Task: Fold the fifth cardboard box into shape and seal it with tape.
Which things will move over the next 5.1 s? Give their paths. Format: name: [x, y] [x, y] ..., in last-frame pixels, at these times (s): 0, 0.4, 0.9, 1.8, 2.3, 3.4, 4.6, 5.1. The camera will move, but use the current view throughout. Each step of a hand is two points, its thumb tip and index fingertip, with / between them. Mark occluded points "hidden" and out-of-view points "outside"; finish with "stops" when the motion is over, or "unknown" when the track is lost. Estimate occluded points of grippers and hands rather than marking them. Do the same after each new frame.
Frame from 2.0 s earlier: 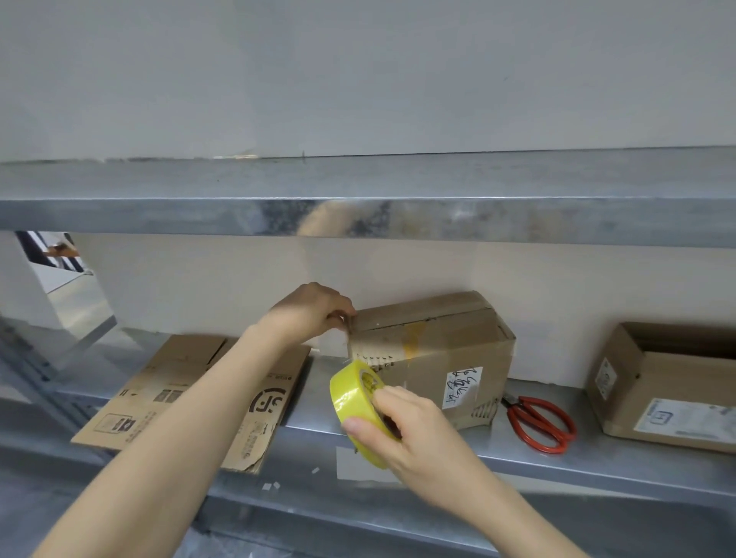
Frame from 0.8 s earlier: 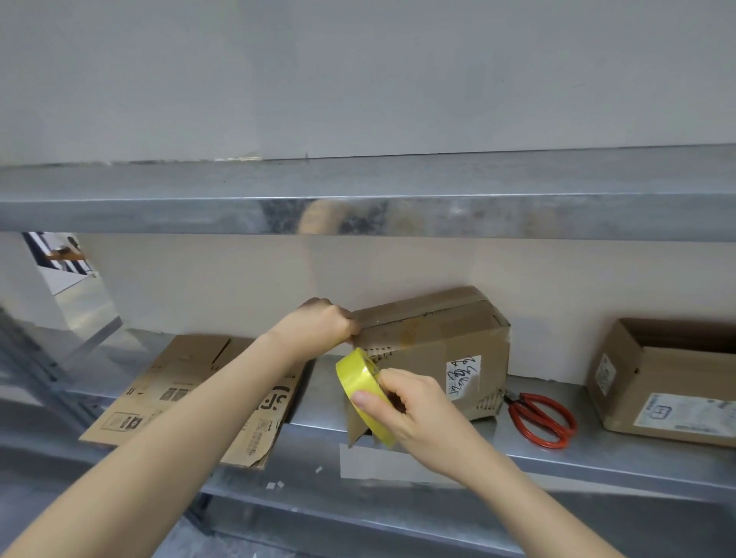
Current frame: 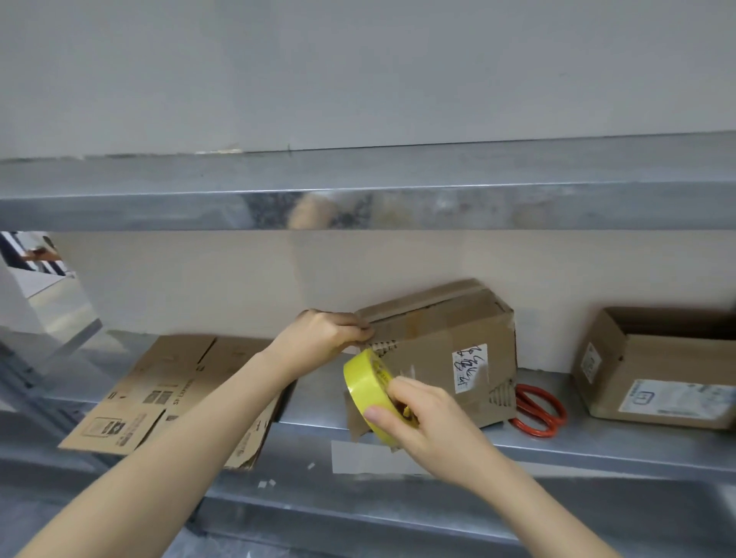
brown cardboard box with handwritten label: [437, 357] [444, 357] [440, 360] [460, 353] [464, 356] [457, 361] [445, 353] [456, 361]
yellow tape roll: [377, 397] [388, 399] [382, 410] [388, 386] [382, 382] [377, 402] [357, 400] [369, 408]
red-handled scissors: [532, 408] [532, 408] [532, 408] [532, 408] [532, 408] [532, 408] [554, 402] [600, 353]
left hand: [357, 338]/[366, 337] [351, 333]/[370, 333] [357, 356]/[350, 352] [379, 338]/[382, 328] [392, 328]/[394, 321] [398, 358]/[391, 331] [377, 347]/[371, 324] [393, 359]/[385, 332]
right hand: [368, 410]/[408, 416] [386, 420]/[413, 432] [379, 432]/[413, 443] [378, 415]/[395, 427] [369, 410]/[379, 415] [438, 381]/[443, 376] [535, 405]/[547, 407] [522, 353]/[531, 360]

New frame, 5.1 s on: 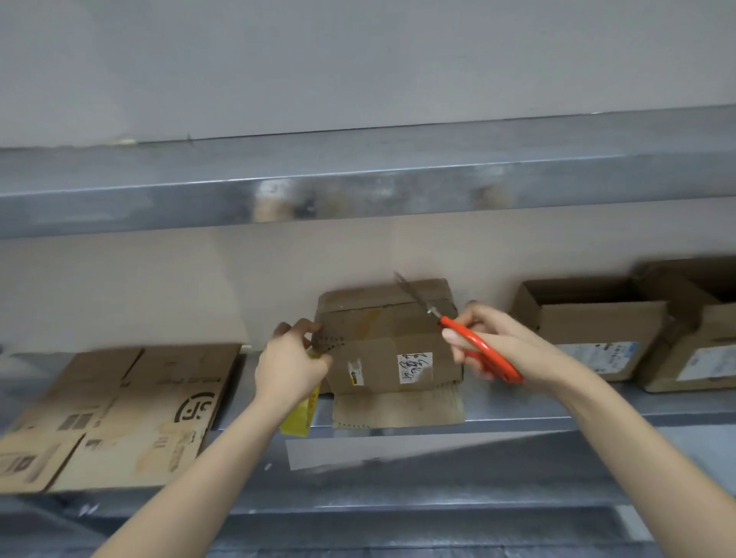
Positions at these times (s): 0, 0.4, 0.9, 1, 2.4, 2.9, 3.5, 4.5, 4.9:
brown cardboard box with handwritten label: [388, 347] [390, 346] [388, 344] [387, 344] [395, 359] [395, 359] [395, 359] [397, 371] [396, 368]
yellow tape roll: [301, 405] [303, 398] [302, 399] [303, 399] [283, 412] [290, 397] [244, 393] stops
red-handled scissors: [460, 334] [420, 346] [377, 360] [375, 357] [407, 315] [449, 298] [491, 312] [473, 326] [480, 353]
left hand: [326, 352]/[318, 326] [334, 370]/[326, 326] [342, 381]/[327, 331] [342, 382]/[327, 330] [310, 380]/[299, 303] [317, 380]/[308, 360] [310, 333]/[315, 328] [332, 354]/[330, 345] [309, 380]/[320, 368]

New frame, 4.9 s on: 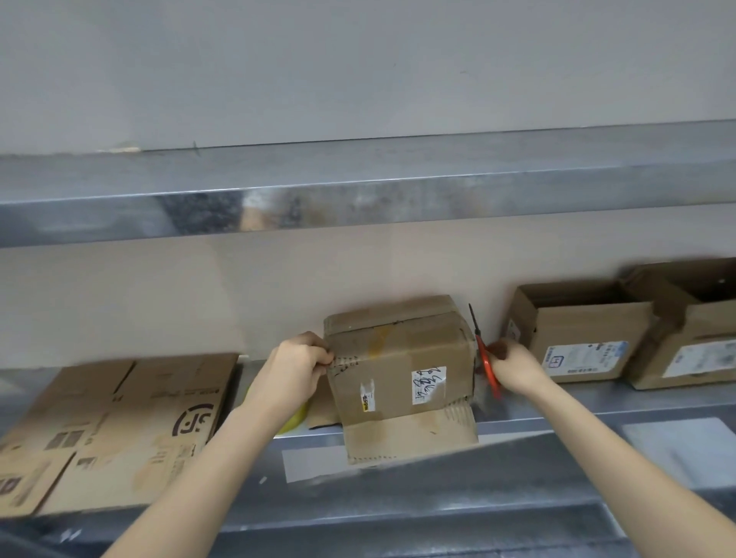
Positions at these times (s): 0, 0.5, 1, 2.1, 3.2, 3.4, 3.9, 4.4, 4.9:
brown cardboard box with handwritten label: [400, 373] [368, 371] [364, 371] [404, 351] [461, 349] [468, 354] [450, 368] [438, 341] [461, 323]
red-handled scissors: [484, 356] [449, 369] [454, 395] [477, 414] stops
left hand: [314, 387]/[326, 375] [317, 355]/[296, 365] [308, 355]/[290, 334] [326, 272]/[318, 313] [420, 370]/[386, 338] [430, 393]/[391, 359] [354, 357]/[365, 358] [369, 368]/[373, 346] [378, 368]/[379, 371]
right hand: [479, 348]/[480, 373] [439, 351]/[446, 379] [449, 392]/[466, 386] [476, 270]/[486, 310] [500, 362]/[514, 344] [501, 379]/[518, 340] [491, 396]/[507, 348] [477, 375]/[514, 317] [502, 315]/[524, 302]

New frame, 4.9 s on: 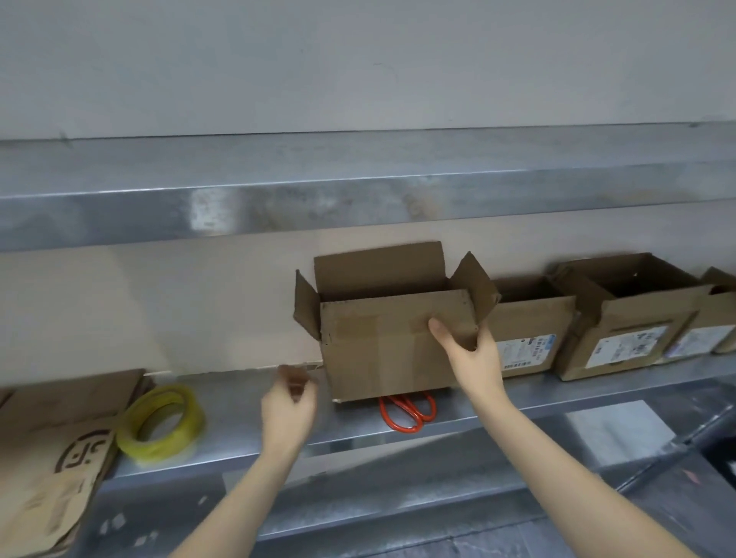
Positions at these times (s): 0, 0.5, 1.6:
brown cardboard box with handwritten label: [394, 328] [392, 331] [379, 335]
red-handled scissors: [406, 410] [408, 407] [236, 399]
left hand: [309, 379]/[309, 383] [419, 439]/[425, 405] [252, 421]/[256, 399]

